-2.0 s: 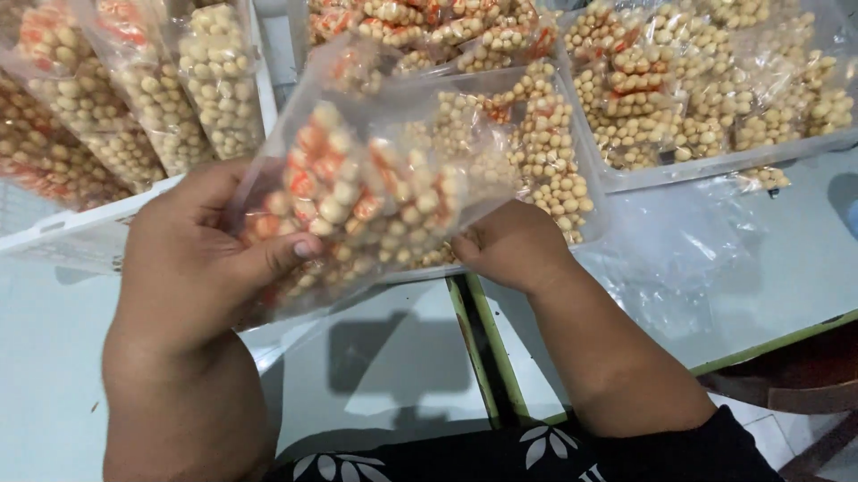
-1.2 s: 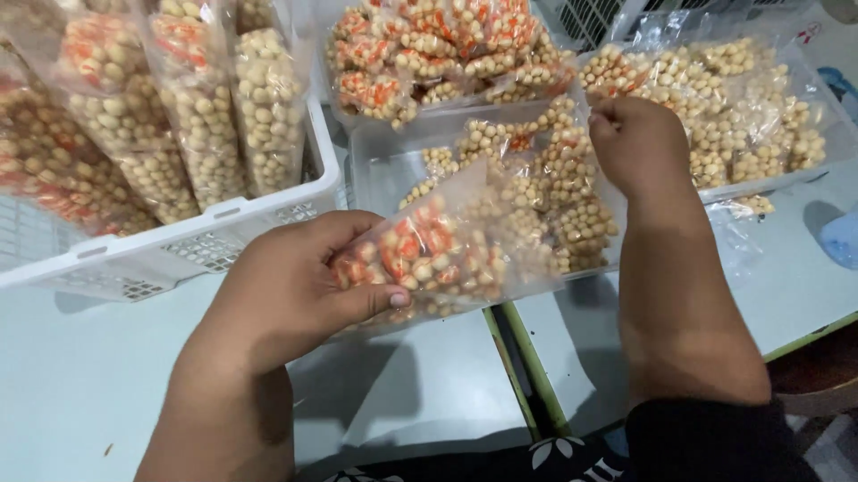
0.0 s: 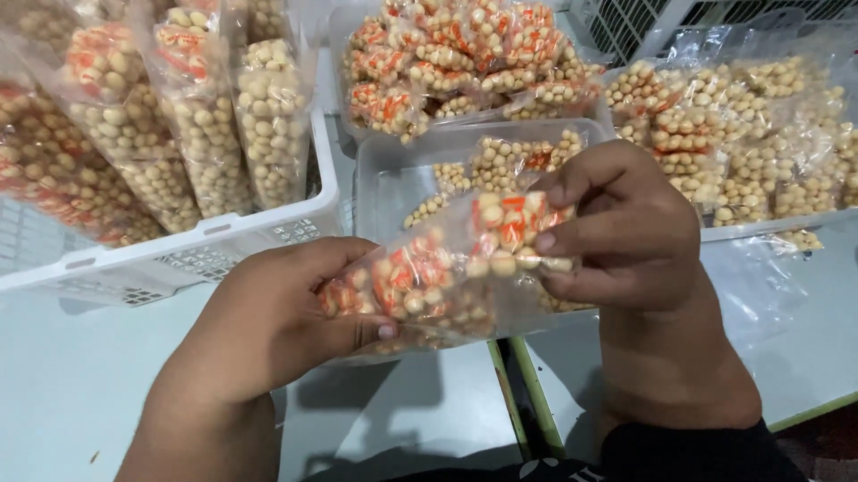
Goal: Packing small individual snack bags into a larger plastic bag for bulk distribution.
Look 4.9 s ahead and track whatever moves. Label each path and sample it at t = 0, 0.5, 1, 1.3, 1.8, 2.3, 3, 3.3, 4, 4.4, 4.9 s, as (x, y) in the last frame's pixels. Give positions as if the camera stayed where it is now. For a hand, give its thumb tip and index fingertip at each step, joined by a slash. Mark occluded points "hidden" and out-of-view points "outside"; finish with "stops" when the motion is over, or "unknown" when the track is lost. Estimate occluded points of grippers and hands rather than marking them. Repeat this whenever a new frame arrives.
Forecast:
large clear plastic bag of snack packets: (429, 292) (437, 298) (419, 294) (430, 297) (436, 309) (462, 333) (441, 345) (446, 345) (467, 300) (462, 297) (472, 285)
small snack packet with orange print: (516, 234) (491, 262) (503, 254) (489, 246) (453, 278) (455, 303) (405, 336) (404, 341) (406, 305) (398, 298) (387, 280)
left hand: (387, 325)/(388, 275) (392, 345)/(399, 281) (385, 338)/(384, 280) (384, 347)/(384, 279) (400, 355)/(406, 286) (432, 371)/(442, 314) (445, 401)/(433, 330) (453, 395)/(439, 317) (449, 345)/(436, 290) (438, 338)/(423, 276) (420, 315)/(404, 261)
right hand: (538, 275)/(543, 241) (529, 295)/(533, 282) (525, 286)/(534, 262) (529, 270)/(530, 258) (492, 305)/(489, 285) (478, 337)/(495, 316) (446, 368)/(428, 367) (466, 377)/(436, 363) (525, 376)/(516, 354) (556, 382)/(511, 337) (586, 199)/(594, 158)

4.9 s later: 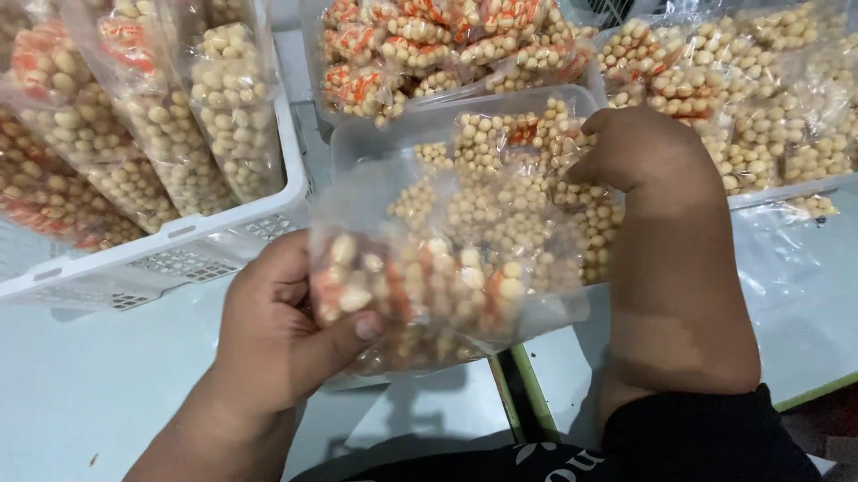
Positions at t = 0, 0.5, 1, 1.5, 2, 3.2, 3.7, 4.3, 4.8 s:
large clear plastic bag of snack packets: (440, 278) (449, 289) (448, 306) (468, 328) (466, 338) (464, 350) (457, 310) stops
small snack packet with orange print: (349, 278) (371, 276) (383, 286) (400, 308) (398, 326) hidden hidden hidden hidden
small snack packet with orange print: (574, 154) (570, 157) (535, 254) (476, 298) (477, 324) (426, 320) (419, 291) stops
small snack packet with orange print: hidden hidden (565, 155) (565, 155) (565, 155) hidden (569, 161) (562, 165) (566, 121)
left hand: (382, 314)/(367, 257) (400, 306)/(389, 258) (405, 329)/(405, 265) (417, 368)/(429, 283) (423, 377)/(441, 293) (430, 380)/(420, 295) (418, 338)/(401, 266) stops
right hand: (575, 175)/(584, 130) (591, 143)/(583, 154) (598, 288)/(599, 284) (523, 313)/(534, 331) (581, 438)/(534, 386) (572, 325)/(525, 276) (574, 191)/(588, 161) (580, 193)/(563, 157) (583, 131)/(589, 122)

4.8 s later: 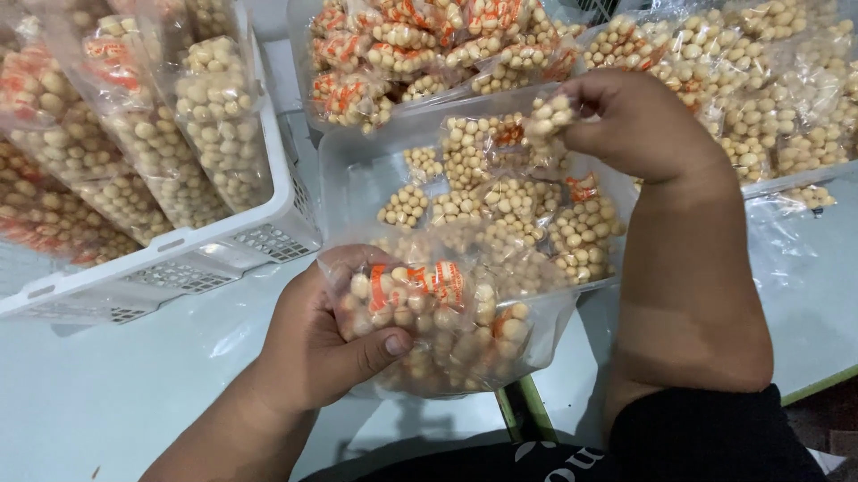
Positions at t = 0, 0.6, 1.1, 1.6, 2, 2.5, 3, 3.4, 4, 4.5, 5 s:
large clear plastic bag of snack packets: (440, 312) (439, 314) (436, 325) (445, 324) (436, 324) (433, 330) (429, 334) (431, 335) (458, 345) (374, 277) (381, 295)
small snack packet with orange print: (409, 292) (409, 294) (395, 304) (396, 303) (396, 308) (395, 316) (398, 318) (403, 320) (389, 319) (302, 270) (304, 293)
small snack packet with orange print: (550, 120) (561, 221) (466, 319) (456, 305) (452, 305) (451, 339) (445, 333) (454, 333) (484, 353) (402, 264) (412, 290)
left hand: (402, 340)/(387, 270) (402, 338)/(387, 269) (410, 357)/(396, 279) (400, 376)/(395, 279) (404, 384)/(402, 280) (404, 398)/(414, 285) (406, 396)/(417, 296) (415, 399)/(419, 301) (400, 380)/(396, 287) (338, 312)/(319, 245) (340, 365)/(322, 249)
right hand: (567, 130)/(572, 121) (544, 301)/(592, 232) (526, 371)/(494, 333) (561, 471)/(473, 320) (539, 455)/(490, 384) (525, 460)/(494, 407) (499, 464)/(460, 390) (480, 466)/(458, 399) (610, 421)/(525, 313) (420, 369)/(391, 196) (424, 375)/(382, 207)

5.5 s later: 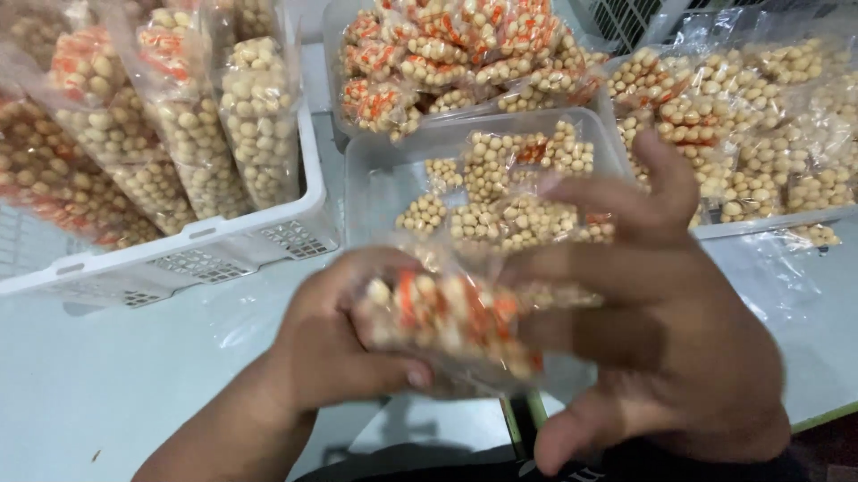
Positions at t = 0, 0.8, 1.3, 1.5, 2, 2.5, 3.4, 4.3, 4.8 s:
large clear plastic bag of snack packets: (449, 321) (481, 369) (464, 323) (475, 303) (387, 268) (147, 74) (199, 109) (225, 148) (219, 156)
small snack packet with orange print: (405, 305) (435, 351) (417, 291) (429, 261) hidden hidden hidden hidden hidden
small snack packet with orange print: (489, 325) (505, 394) (508, 332) (521, 289) hidden hidden hidden hidden hidden
left hand: (419, 377)/(412, 275) (419, 439)/(467, 297) (417, 392)/(469, 319) (432, 400)/(473, 291) (378, 356)/(395, 237) (40, 85)/(60, 64) (125, 143)/(113, 35) (206, 201)/(201, 151) (207, 208)/(123, 164)
right hand: (547, 471)/(527, 336) (563, 460)/(534, 443) (591, 409)/(565, 361) (579, 353)/(587, 344) outside outside (701, 357)/(643, 290) (673, 370)/(639, 307) (593, 349)/(583, 334)

